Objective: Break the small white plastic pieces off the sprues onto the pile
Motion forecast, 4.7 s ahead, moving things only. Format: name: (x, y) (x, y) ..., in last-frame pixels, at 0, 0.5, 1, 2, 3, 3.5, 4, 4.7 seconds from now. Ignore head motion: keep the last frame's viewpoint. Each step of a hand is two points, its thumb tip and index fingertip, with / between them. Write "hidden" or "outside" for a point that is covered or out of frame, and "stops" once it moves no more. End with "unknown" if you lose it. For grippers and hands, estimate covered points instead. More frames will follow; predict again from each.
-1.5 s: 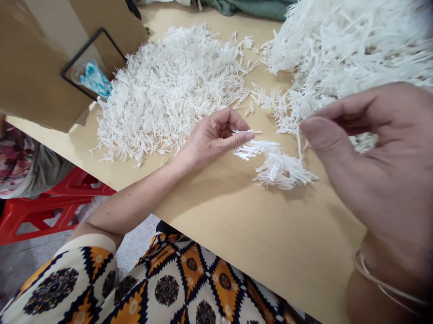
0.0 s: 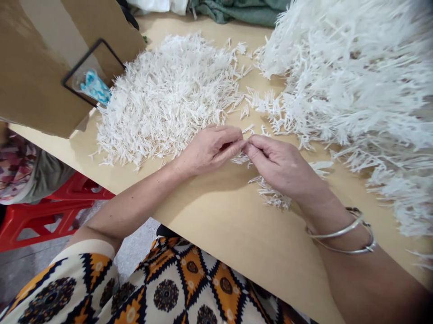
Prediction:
white branched plastic sprue: (262, 182) (269, 183) (265, 186) (266, 181) (266, 166) (260, 168) (260, 167) (257, 166)
left hand: (249, 144)/(234, 152) (252, 142)/(234, 149) (253, 148)/(239, 154) (250, 145)/(234, 149) (259, 141)/(238, 144) (250, 136)/(242, 140) (246, 137)/(248, 126) (253, 138)/(237, 150)
right hand: (246, 148)/(260, 160) (246, 148)/(254, 155) (249, 145)/(256, 149) (250, 142)/(255, 150) (256, 129)/(262, 136) (244, 144)/(252, 145) (247, 139)/(255, 153) (252, 140)/(259, 151)

